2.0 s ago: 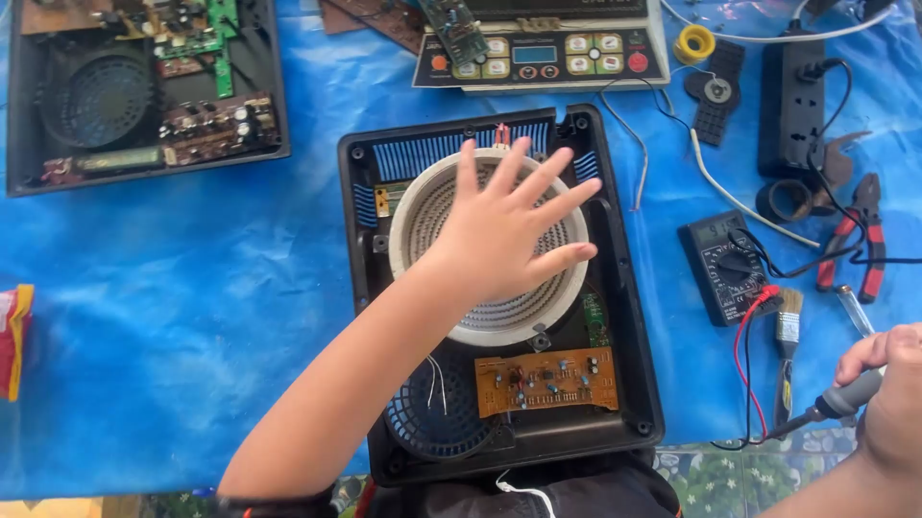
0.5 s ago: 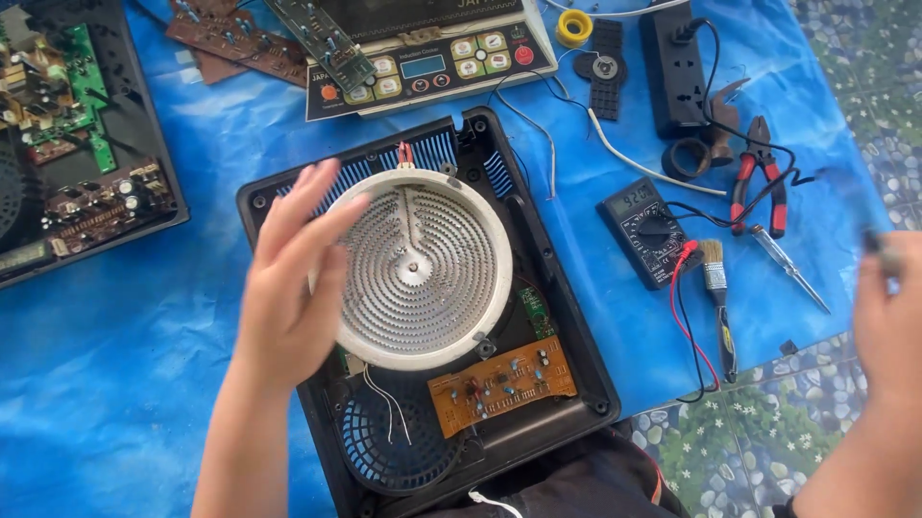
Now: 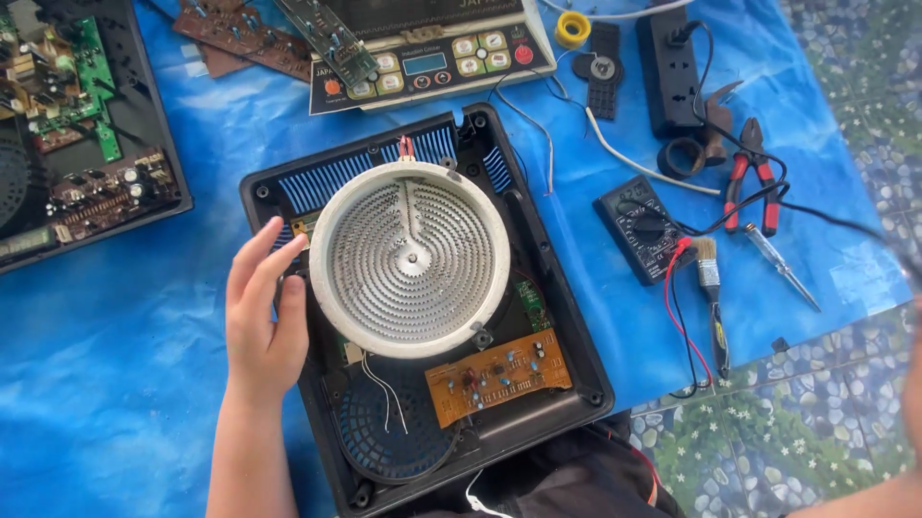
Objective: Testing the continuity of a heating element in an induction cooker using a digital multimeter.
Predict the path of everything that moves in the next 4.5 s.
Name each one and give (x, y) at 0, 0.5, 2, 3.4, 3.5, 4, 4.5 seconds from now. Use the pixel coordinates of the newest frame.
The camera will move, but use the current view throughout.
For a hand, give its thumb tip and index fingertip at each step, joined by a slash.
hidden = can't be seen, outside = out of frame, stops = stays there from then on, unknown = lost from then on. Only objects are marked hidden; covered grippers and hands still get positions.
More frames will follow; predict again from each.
grey-handled soldering iron: (901, 310) outside hidden (798, 188) (800, 191) (802, 193) (824, 199)
left hand: (292, 276)/(302, 242) (304, 278)/(315, 241) (313, 267)/(323, 231) (310, 267)/(327, 231) (310, 266)/(327, 231) (312, 268)/(327, 235) (313, 266)/(330, 238)
right hand: (853, 317)/(847, 309) (915, 357)/(904, 339) unknown

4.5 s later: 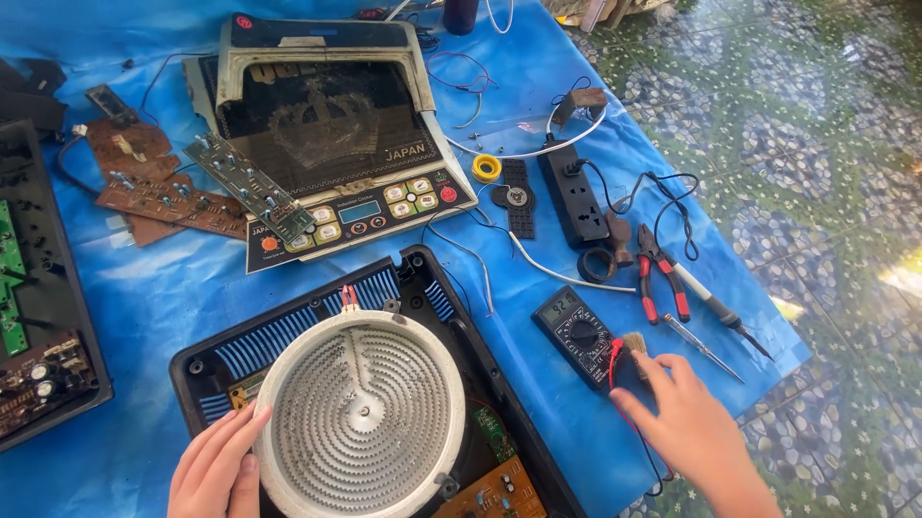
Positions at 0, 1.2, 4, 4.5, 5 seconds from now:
red multimeter probe with lead: (614, 377) (593, 385) hidden hidden (631, 391)
black multimeter probe with lead: (655, 472) (609, 403) hidden hidden (654, 408)
left hand: (250, 447)/(268, 408) (249, 449)/(268, 409) (252, 450)/(270, 403) (255, 457)/(272, 407) (243, 464)/(253, 426)
right hand: (620, 383)/(637, 354) (592, 403)/(590, 389) unknown

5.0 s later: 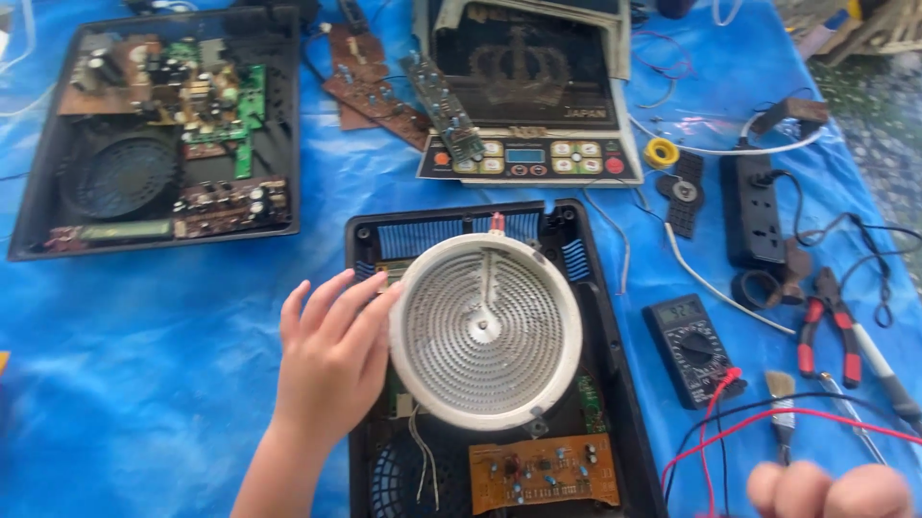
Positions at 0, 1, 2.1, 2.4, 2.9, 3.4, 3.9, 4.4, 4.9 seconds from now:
red multimeter probe with lead: (778, 413) (493, 298) (476, 283) (493, 293) (486, 309) (486, 334) (481, 322) (496, 339) (504, 342)
black multimeter probe with lead: (785, 452) (576, 294) (551, 275) (541, 283) (548, 279) (535, 305) (552, 319) (533, 333) (532, 314)
left hand: (382, 319)/(399, 292) (480, 302)/(495, 299) (477, 293)/(483, 272) (494, 302)/(499, 285) (498, 304)/(497, 295) (496, 309)/(494, 306) (495, 311)/(494, 306) (504, 341)/(504, 328) (515, 351)/(512, 323)
right hand: outside (554, 277)/(544, 269) (543, 290)/(529, 272) (547, 279)/(530, 279) (557, 259)/(538, 260) (556, 261)/(530, 288) (562, 278)/(549, 308) (525, 310)/(522, 335) (513, 320)/(518, 339)

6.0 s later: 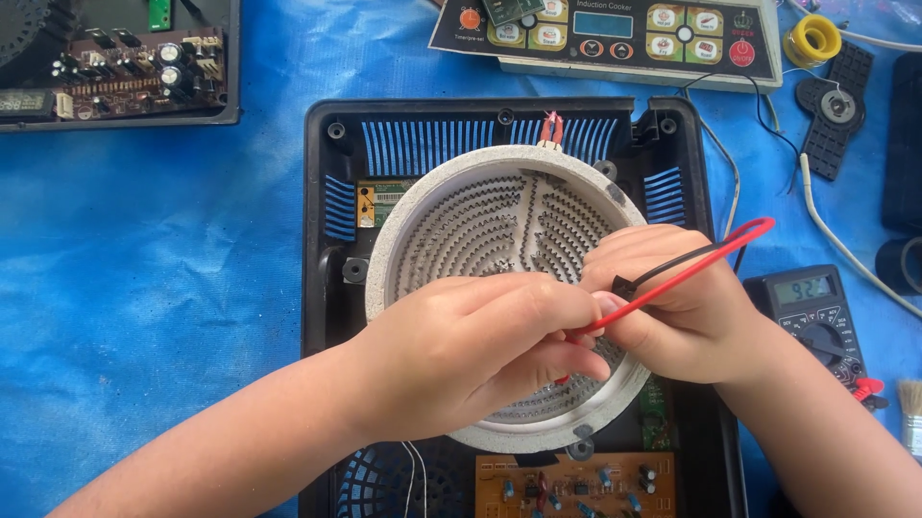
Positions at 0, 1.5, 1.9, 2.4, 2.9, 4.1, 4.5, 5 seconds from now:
red multimeter probe with lead: (573, 345) (571, 336) (581, 340) (594, 346) (596, 347) (595, 348) stops
black multimeter probe with lead: (619, 292) (629, 304) (645, 315) (651, 314) stops
left hand: (586, 369)/(598, 318) (591, 361)/(584, 326) (594, 373)/(587, 334) (599, 377)/(600, 335) (599, 377)/(602, 336) (596, 377)/(594, 338) (596, 375)/(589, 344) (594, 370)/(586, 343)
right hand: (593, 308)/(584, 332) (585, 322)/(597, 340) (597, 335)/(611, 341) (592, 330)/(616, 339) (595, 328)/(610, 339) stops

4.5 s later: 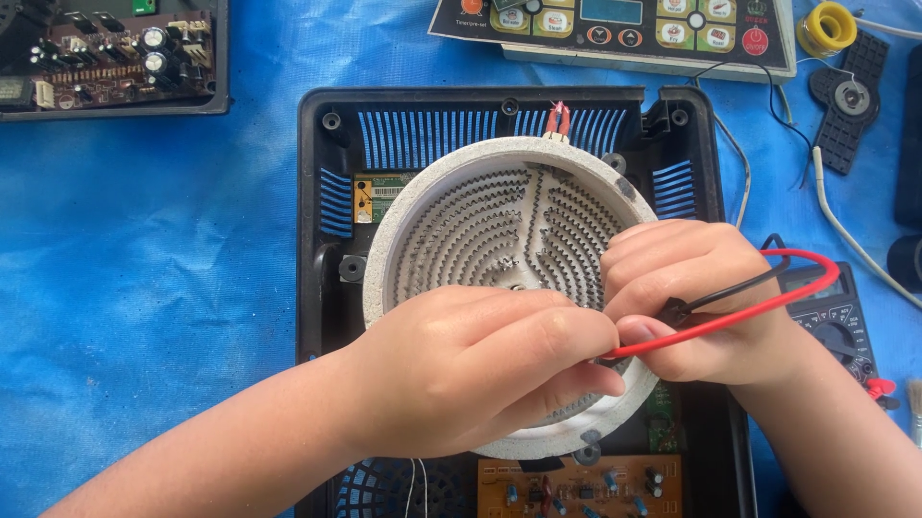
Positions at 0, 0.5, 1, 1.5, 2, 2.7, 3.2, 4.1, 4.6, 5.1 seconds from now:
black multimeter probe with lead: (668, 314) (669, 313) (671, 312) (658, 318) (653, 320) (650, 320) (649, 315) stops

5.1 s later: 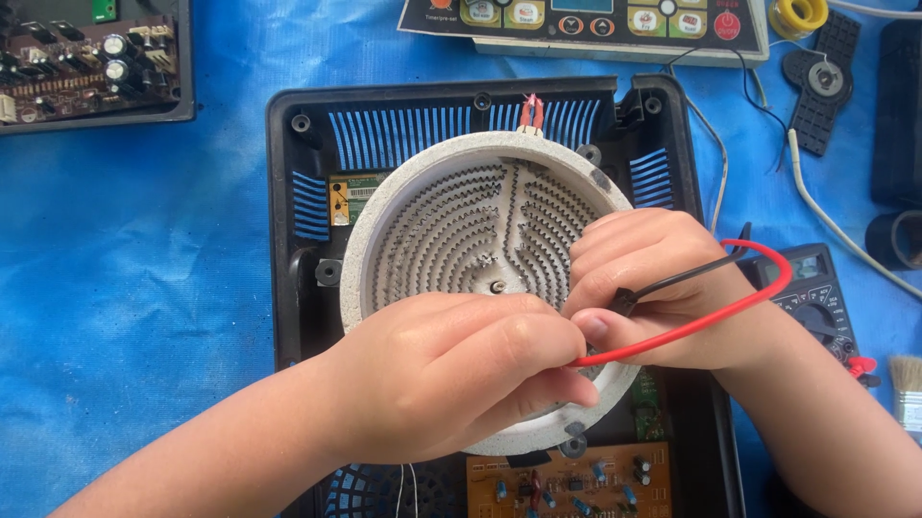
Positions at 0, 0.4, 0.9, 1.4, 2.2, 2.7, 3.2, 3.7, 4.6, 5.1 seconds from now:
red multimeter probe with lead: (579, 363) (581, 361) (570, 359) (565, 360) (554, 355) (561, 361) (563, 354) (574, 374) (571, 353) (569, 329)
black multimeter probe with lead: (619, 304) (620, 301) (626, 294) (618, 296) (601, 324) (603, 324) (592, 325) (599, 323) (610, 298) (647, 280)
left hand: (578, 387)/(565, 361) (582, 385)/(562, 357) (583, 385)/(554, 356) (569, 385)/(553, 367) (566, 380)/(565, 345) (562, 379)/(565, 343) (566, 372)/(557, 346) (583, 387)/(577, 362) (591, 370)/(565, 344) (567, 354)/(568, 327)
right hand: (575, 326)/(573, 343) (575, 326)/(573, 343) (573, 311)/(580, 340) (566, 317)/(583, 335) (564, 313)/(582, 327) (568, 318)/(580, 334) (559, 301)/(580, 324) (564, 313)/(595, 330) (572, 305)/(580, 326) (605, 304)/(581, 313)

